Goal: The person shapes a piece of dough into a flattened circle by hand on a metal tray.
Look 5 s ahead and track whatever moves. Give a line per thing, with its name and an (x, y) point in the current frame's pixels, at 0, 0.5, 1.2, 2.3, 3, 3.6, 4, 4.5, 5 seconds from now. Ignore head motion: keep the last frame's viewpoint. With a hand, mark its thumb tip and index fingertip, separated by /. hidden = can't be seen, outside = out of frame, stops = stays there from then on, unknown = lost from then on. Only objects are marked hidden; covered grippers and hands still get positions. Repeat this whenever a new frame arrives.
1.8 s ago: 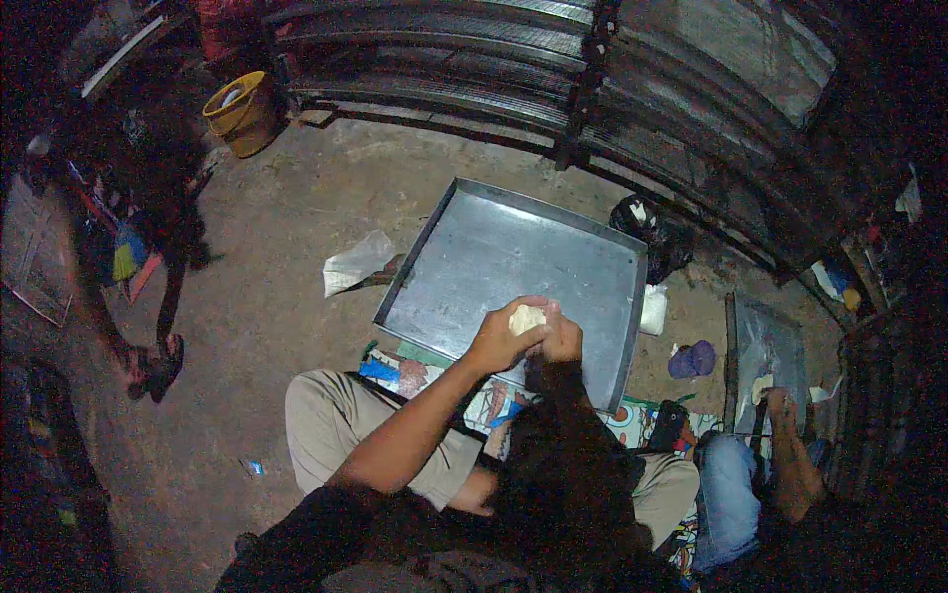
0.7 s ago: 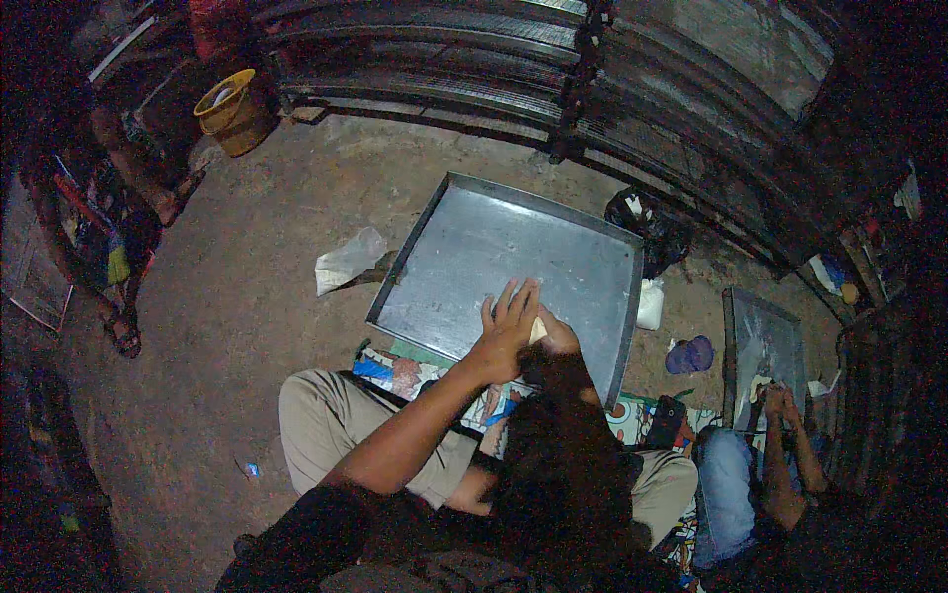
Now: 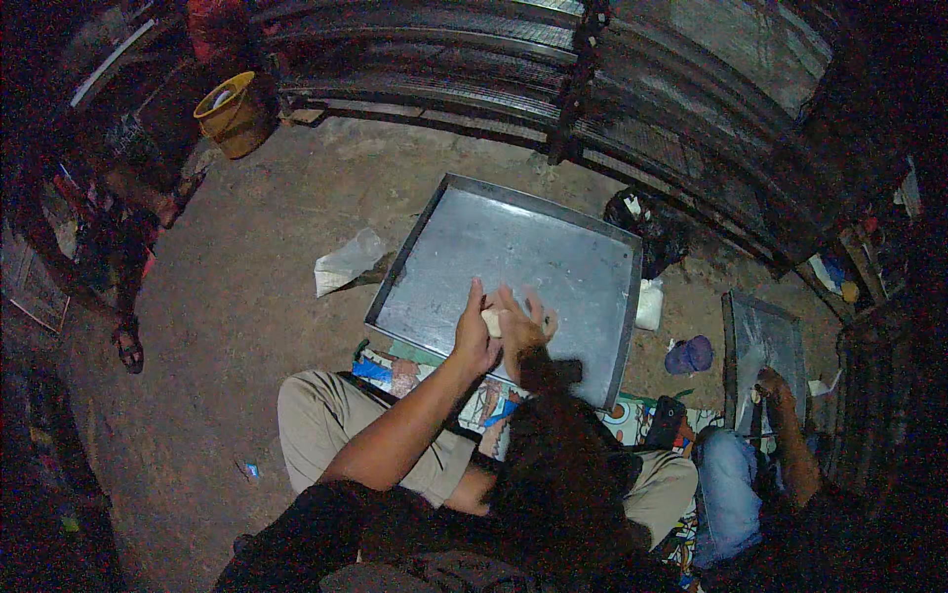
pale piece of dough: (493, 322) (511, 327) (535, 323) (513, 333) (499, 333) (522, 323) (536, 317) (504, 307) (511, 316)
left hand: (475, 284)/(507, 292) (503, 296)/(494, 270) (540, 343)/(537, 287) (488, 295)/(492, 275) (500, 297)/(509, 310) (543, 331)/(534, 288) (542, 327)/(532, 290) (498, 290)/(514, 290) (507, 300)/(525, 296)
right hand: (485, 317)/(494, 298) (519, 311)/(520, 299) (546, 290)/(526, 299) (540, 300)/(512, 322) (503, 308)/(524, 277) (543, 304)/(528, 304) (571, 292)/(540, 292) (514, 315)/(513, 297) (515, 311)/(503, 309)

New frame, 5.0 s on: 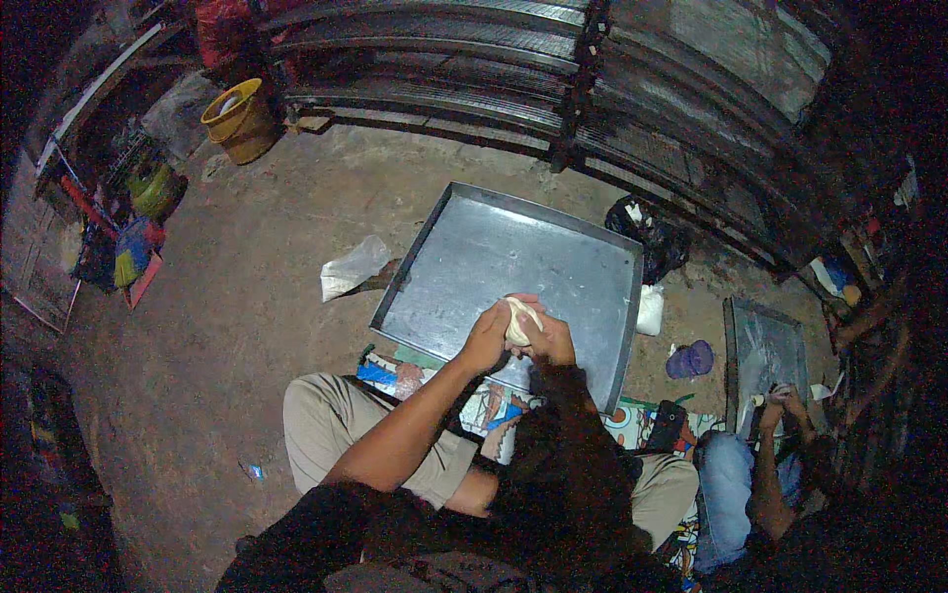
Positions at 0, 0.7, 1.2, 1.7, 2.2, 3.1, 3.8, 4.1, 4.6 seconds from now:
left hand: (514, 305)/(532, 301) (527, 319)/(533, 309) (535, 348)/(540, 294) (530, 346)/(534, 302) (522, 331)/(522, 293) (505, 293)/(529, 296) (508, 291)/(533, 298) (523, 312)/(542, 307) (543, 344)/(529, 293)
right hand: (522, 316)/(511, 315) (522, 335)/(515, 312) (535, 307)/(523, 312) (523, 331)/(523, 311) (513, 314)/(522, 309) (499, 326)/(514, 305) (531, 311)/(511, 310) (532, 318)/(523, 321) (540, 318)/(532, 306)

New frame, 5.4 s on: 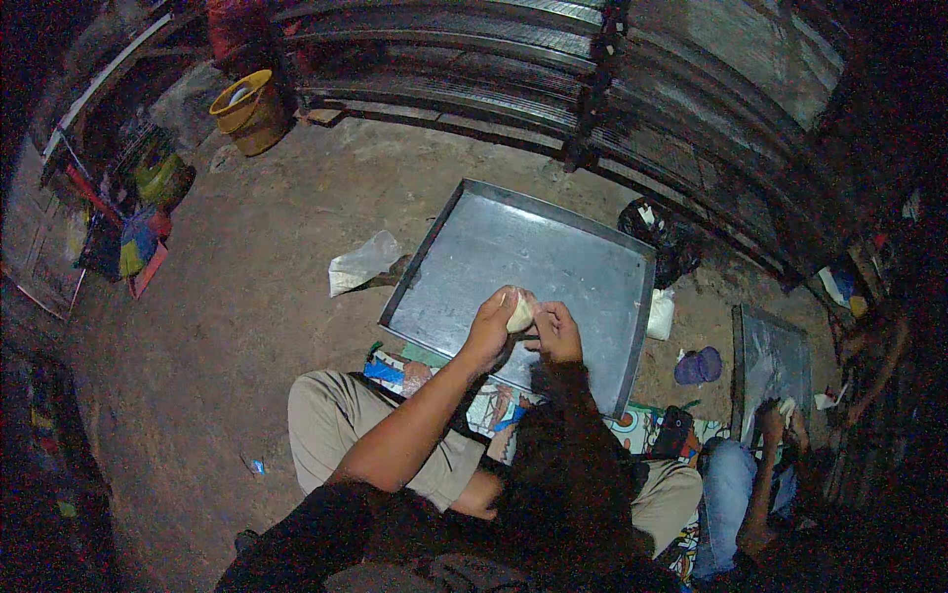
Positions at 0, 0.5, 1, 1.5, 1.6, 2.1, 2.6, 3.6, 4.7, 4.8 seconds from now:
pale piece of dough: (518, 311) (516, 314) (503, 327) (548, 329) (557, 330) (562, 328) (520, 310) (512, 319) (562, 321) (567, 319)
left hand: (511, 292)/(526, 296) (526, 303)/(529, 302) (492, 285)/(504, 310) (550, 331)/(550, 306) (555, 348)/(556, 307) (565, 350)/(552, 291) (528, 305)/(533, 299) (501, 290)/(523, 299) (570, 360)/(537, 292) (557, 336)/(536, 295)
right hand: (538, 310)/(533, 311) (520, 323)/(523, 310) (532, 316)/(513, 316) (557, 313)/(536, 312) (572, 298)/(542, 305) (573, 294)/(556, 319) (532, 306)/(535, 291) (525, 313)/(522, 321) (549, 299)/(539, 314) (554, 296)/(552, 317)

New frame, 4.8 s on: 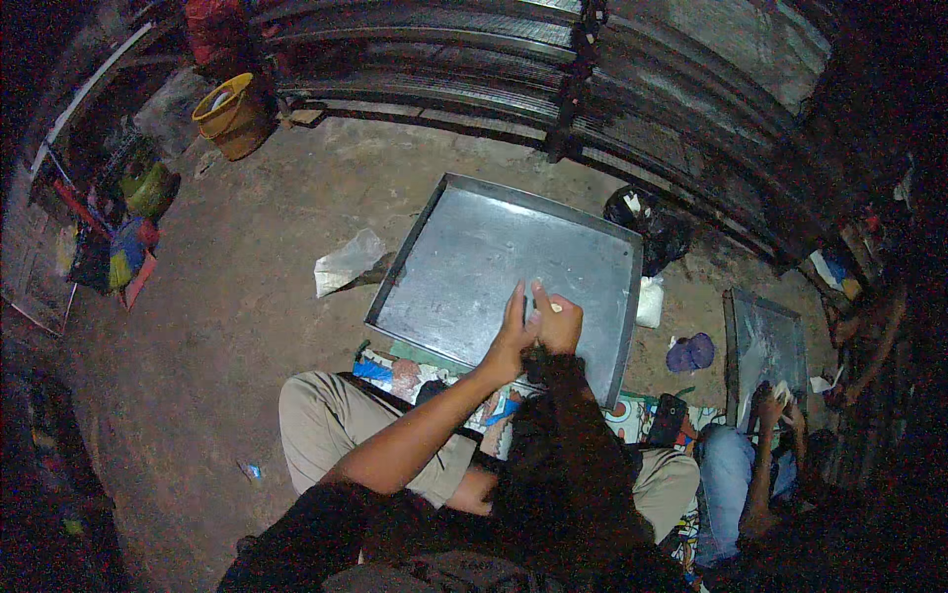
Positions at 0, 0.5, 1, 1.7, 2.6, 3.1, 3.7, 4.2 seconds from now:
pale piece of dough: (555, 310) (505, 311) (515, 311) (513, 295) (519, 321) (512, 310) (532, 301) (509, 305)
left hand: (546, 328)/(523, 287) (507, 303)/(507, 304) (509, 292)/(514, 303) (509, 292)/(518, 308) (514, 298)/(526, 315) (521, 307)/(522, 318) (529, 312)/(525, 321) (517, 307)/(507, 301)
right hand: (542, 287)/(541, 309) (523, 296)/(518, 299) (523, 298)/(520, 320) (515, 301)/(515, 321) (519, 311)/(509, 309) (522, 303)/(511, 303) (541, 288)/(535, 293) (520, 303)/(526, 284)

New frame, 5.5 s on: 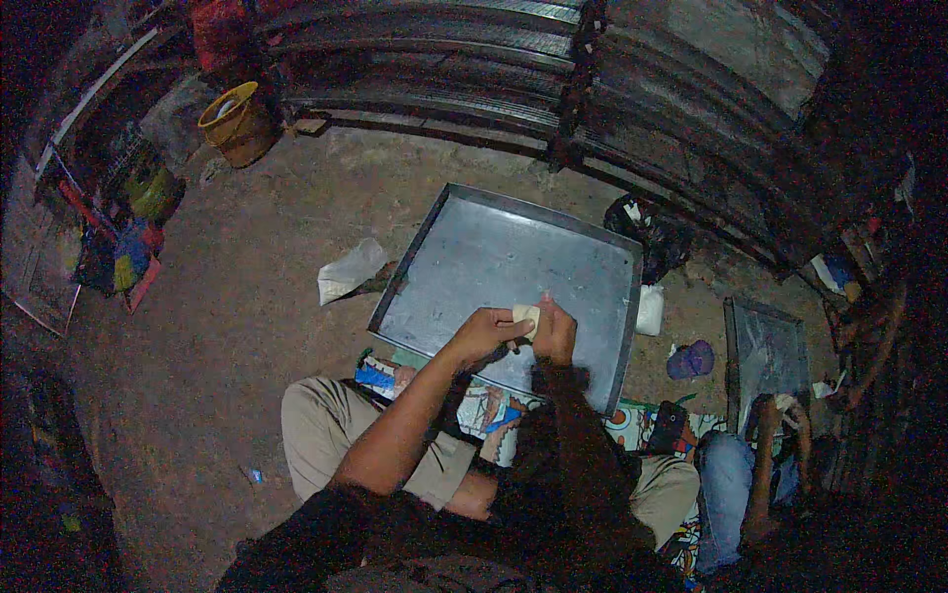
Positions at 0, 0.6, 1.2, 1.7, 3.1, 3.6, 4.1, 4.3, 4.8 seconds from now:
pale piece of dough: (527, 320) (522, 324) (505, 313) (508, 314) (504, 316) (512, 330) (503, 334) (517, 346) (526, 336)
left hand: (532, 324)/(533, 329) (535, 331)/(533, 320) (501, 301)/(494, 308) (507, 311)/(497, 316) (498, 297)/(511, 289) (526, 322)/(525, 307) (519, 309)/(506, 311) (516, 313)/(513, 291) (540, 340)/(517, 302)
right hand: (545, 300)/(534, 311) (542, 299)/(543, 316) (509, 317)/(511, 312) (524, 308)/(518, 306) (515, 317)/(516, 306) (515, 323)/(513, 323) (528, 305)/(504, 314) (548, 308)/(514, 305) (551, 297)/(525, 322)

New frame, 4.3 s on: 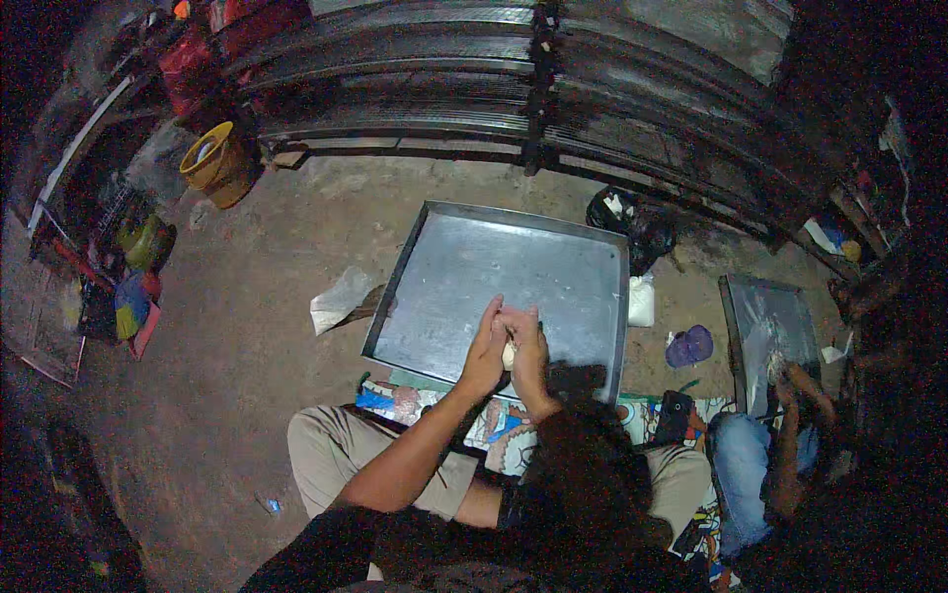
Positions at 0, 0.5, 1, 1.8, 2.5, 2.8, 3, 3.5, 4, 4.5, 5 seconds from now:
pale piece of dough: (508, 354) (515, 343) (487, 327) (524, 324) (430, 367) (462, 358) (482, 339) (479, 342) (477, 345) (513, 347) (509, 352)
left hand: (501, 323)/(497, 301) (528, 346)/(501, 311) (452, 281)/(469, 309) (530, 340)/(514, 302) (405, 321)/(426, 349) (459, 335)/(465, 332) (499, 344)/(471, 309) (458, 334)/(491, 342) (498, 332)/(494, 342) (522, 359)/(512, 337) (499, 337)/(501, 339)
right hand: (533, 313)/(501, 314) (535, 302)/(514, 329) (546, 302)/(530, 299) (519, 295)/(521, 316) (472, 329)/(471, 325) (482, 314)/(448, 327) (488, 319)/(479, 328) (481, 356)/(490, 348) (514, 341)/(500, 341) (538, 313)/(529, 317) (528, 313)/(525, 337)

